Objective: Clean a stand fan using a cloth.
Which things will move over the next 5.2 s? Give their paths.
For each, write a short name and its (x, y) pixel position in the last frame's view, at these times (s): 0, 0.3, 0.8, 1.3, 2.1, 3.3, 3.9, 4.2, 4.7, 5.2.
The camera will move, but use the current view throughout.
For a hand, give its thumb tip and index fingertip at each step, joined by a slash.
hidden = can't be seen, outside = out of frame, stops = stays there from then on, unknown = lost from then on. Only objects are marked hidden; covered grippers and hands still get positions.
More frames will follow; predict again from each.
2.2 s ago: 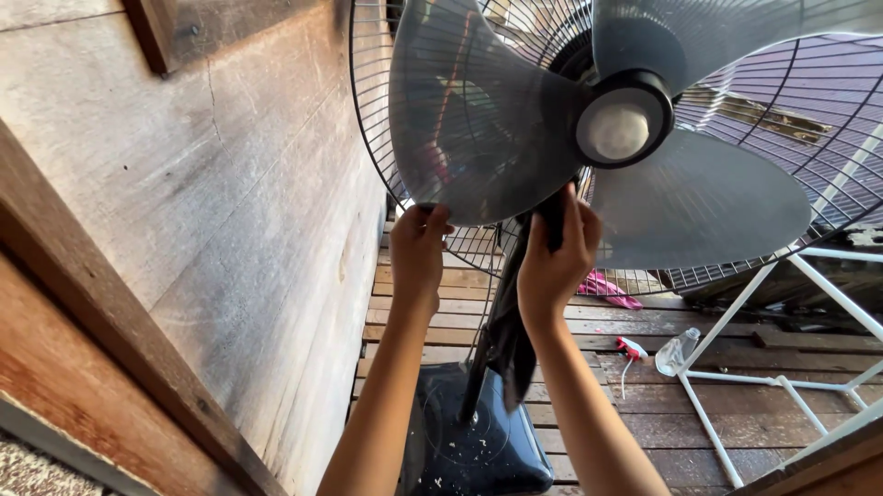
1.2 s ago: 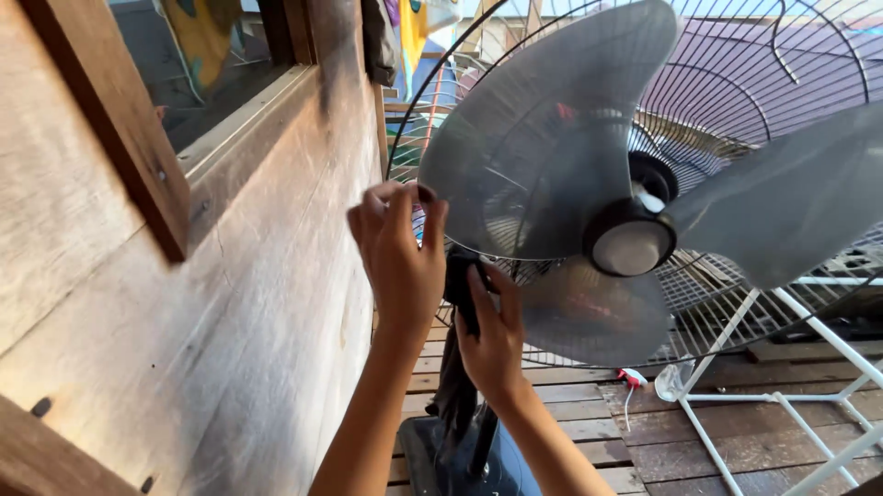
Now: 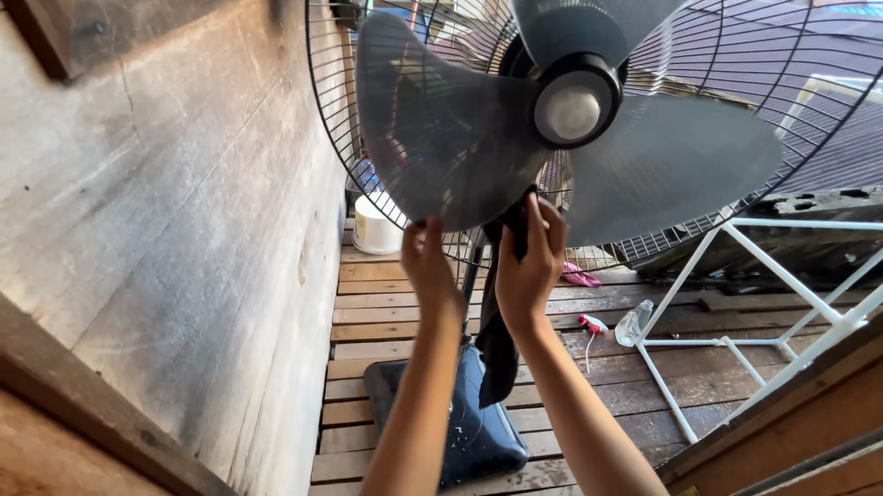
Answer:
black cloth: (499, 310) (488, 295) (509, 302) (488, 308) (483, 319) (485, 320) (482, 330) (489, 325) (480, 332) (481, 327)
left hand: (435, 219)/(437, 219) (429, 217)/(437, 224) (436, 216)/(440, 226) (424, 218)/(429, 225) (419, 216)/(428, 226) (411, 221)/(418, 231) (453, 246)/(448, 236) stops
right hand: (510, 226)/(529, 195) (509, 175)/(527, 156) (520, 185)/(539, 149) (510, 198)/(524, 163) (495, 242)/(511, 198) (493, 242)/(492, 197) (485, 238)/(492, 207) (499, 228)/(500, 202) (501, 237)/(527, 196) (499, 236)/(519, 194)

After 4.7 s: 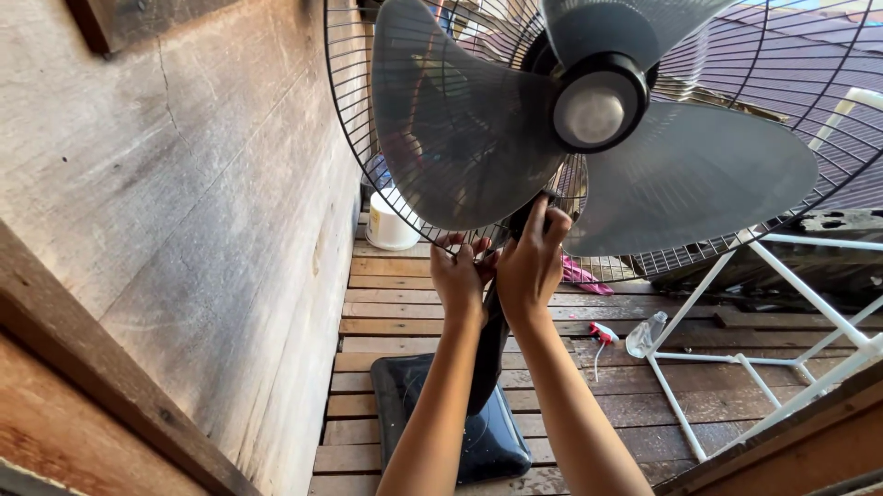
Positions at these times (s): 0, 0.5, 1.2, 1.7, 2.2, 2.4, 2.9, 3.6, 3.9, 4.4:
black cloth: (491, 331) (492, 325) (506, 312) (544, 349) (584, 326) (584, 316) (545, 309) (547, 311) (545, 311) (553, 308)
stand fan with three gray blades: (596, 110) (593, 109) (586, 105) (567, 118) (584, 110) (580, 116) (570, 121) (586, 117) stops
left hand: (466, 244)/(462, 236) (464, 244)/(461, 237) (460, 239)/(460, 234) (455, 250)/(452, 244) (440, 252)/(388, 211) (471, 229)/(405, 212) (475, 238)/(463, 252) (473, 236)/(462, 236) (467, 230)/(460, 237) (492, 241)/(481, 241)
right hand: (519, 236)/(549, 195) (517, 235)/(541, 193) (525, 243)/(535, 205) (551, 266)/(552, 227) (613, 245)/(626, 192) (602, 224)/(617, 178) (585, 212)/(597, 163) (565, 190)/(604, 154) (580, 197)/(607, 153) (587, 206)/(616, 162)

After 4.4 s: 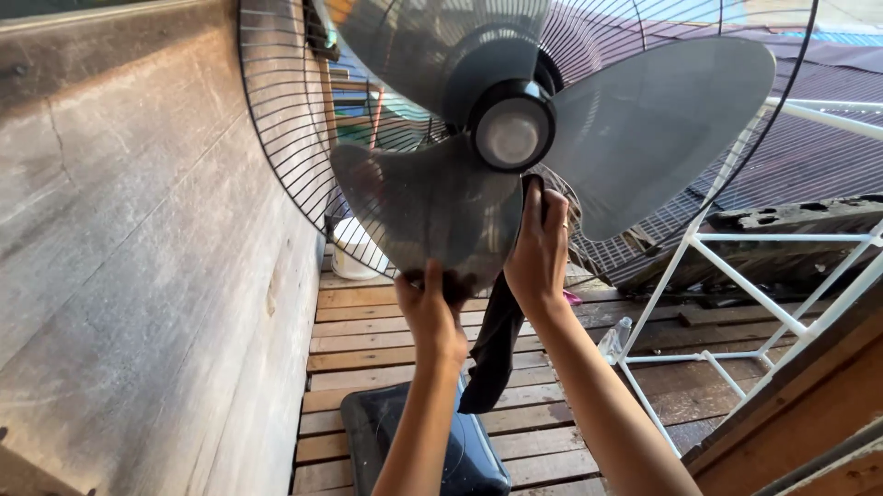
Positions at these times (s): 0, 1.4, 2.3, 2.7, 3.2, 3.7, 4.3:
black cloth: (498, 324) (554, 315) (554, 320) (561, 319) (557, 339) (540, 350) (519, 324)
stand fan with three gray blades: (510, 132) (501, 136) (501, 132) (521, 136) (506, 135) (493, 148) (486, 153)
left hand: (434, 264)/(424, 264) (495, 286)/(483, 277) (473, 278)/(459, 271) (462, 275)/(437, 269) (435, 275)/(438, 279) (436, 295)/(435, 297) (446, 292)/(419, 304)
right hand: (520, 222)/(539, 178) (555, 183)/(563, 141) (570, 222)/(576, 180) (583, 238)/(585, 212) (578, 255)/(571, 231) (590, 225)/(590, 206) (504, 225)/(500, 205)

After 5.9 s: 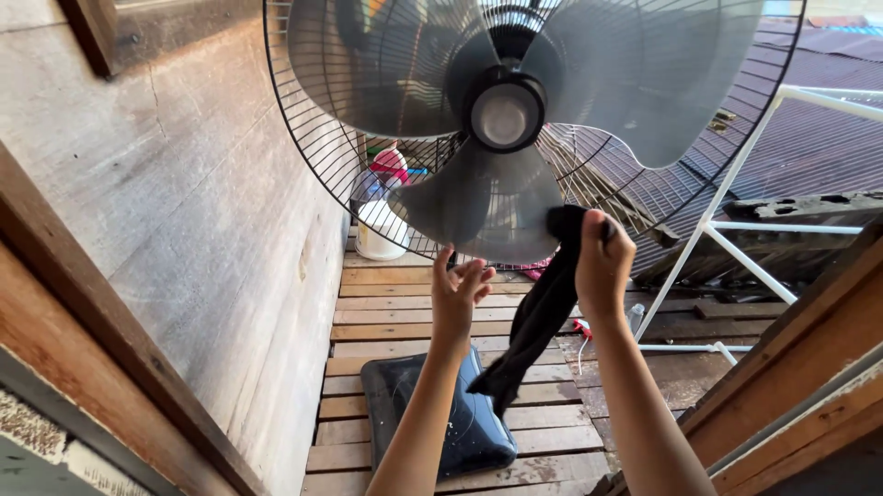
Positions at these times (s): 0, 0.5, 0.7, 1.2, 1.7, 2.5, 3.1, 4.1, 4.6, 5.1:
black cloth: (541, 306) (504, 297) (456, 262) (464, 261) (482, 249) (461, 280) (502, 277) (482, 288) stops
stand fan with three gray blades: (504, 114) (525, 117) (525, 117) (525, 117) (529, 122) (524, 118) (524, 126) (528, 113) (530, 111) (550, 101)
left hand: (477, 264)/(454, 246) (509, 309)/(485, 255) (434, 266)/(439, 249) (429, 196)/(431, 183) (490, 189)/(491, 170) (480, 218)/(475, 196) (513, 208)/(510, 185) (473, 231)/(460, 197) (438, 242)/(435, 230) (443, 234)/(445, 230)
right hand: (587, 210)/(580, 241) (551, 207)/(531, 223) (513, 222)/(507, 207) (572, 208)/(582, 201) (584, 168)/(592, 147) (586, 153)/(591, 157) (589, 156)/(595, 140) (471, 259)/(477, 206) (498, 207)/(508, 170) (483, 250)/(471, 217)

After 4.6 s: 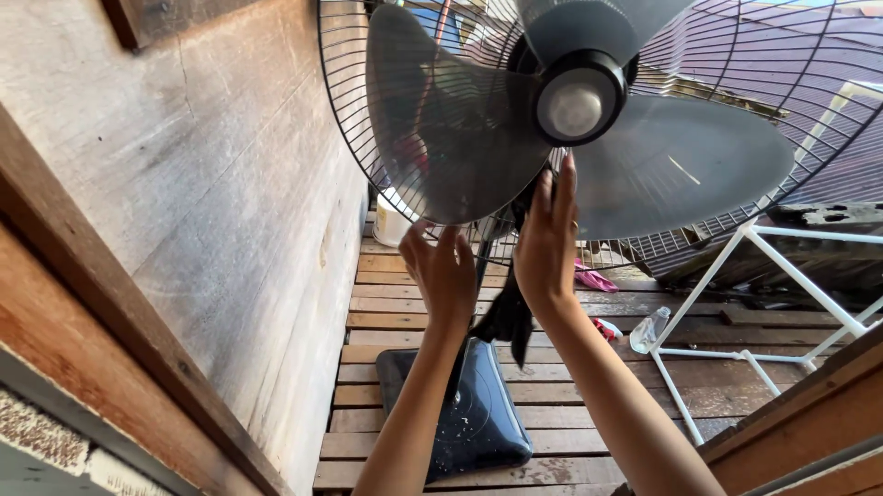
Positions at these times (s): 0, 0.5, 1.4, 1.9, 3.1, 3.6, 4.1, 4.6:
black cloth: (510, 296) (507, 296) (506, 299) (506, 292) (523, 314) (523, 310) (541, 290) (555, 286)
stand fan with three gray blades: (575, 103) (597, 92) (574, 107) (592, 106) (579, 104) (588, 108) stops
left hand: (463, 242)/(461, 228) (468, 231)/(470, 228) (454, 245)/(455, 239) (487, 244)/(481, 229) (481, 253)/(486, 247) (495, 274)/(507, 283) (507, 276)/(518, 274) (535, 263)/(533, 226)
right hand: (532, 207)/(547, 168) (511, 252)/(500, 216) (498, 259)/(496, 242) (520, 255)/(520, 230) (517, 245)/(515, 231) (524, 237)/(522, 219) (568, 240)/(553, 228) (549, 274)/(557, 227)

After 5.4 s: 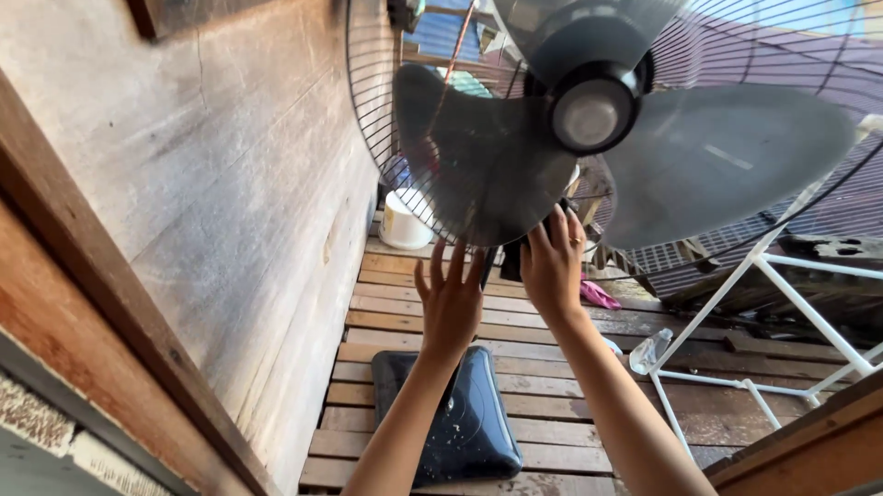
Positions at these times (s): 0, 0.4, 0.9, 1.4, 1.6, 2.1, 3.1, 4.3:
black cloth: (521, 251) (515, 264) (527, 277) (516, 253) (500, 229) (513, 255) (521, 251) (571, 214)
stand fan with three gray blades: (593, 113) (600, 113) (606, 119) (574, 130) (591, 127) (589, 119) (584, 120) (592, 124)
left hand: (475, 280)/(478, 249) (479, 273)/(490, 241) (491, 264)/(496, 244) (482, 269)/(485, 258) (485, 269)/(486, 252) (484, 267)/(488, 254) (482, 266)/(484, 258) (490, 268)/(490, 248)
right hand: (527, 240)/(527, 206) (507, 269)/(513, 232) (522, 279)/(514, 254) (513, 245)/(507, 227) (505, 242)/(491, 203) (517, 267)/(497, 243) (540, 249)/(520, 234) (553, 213)/(558, 191)

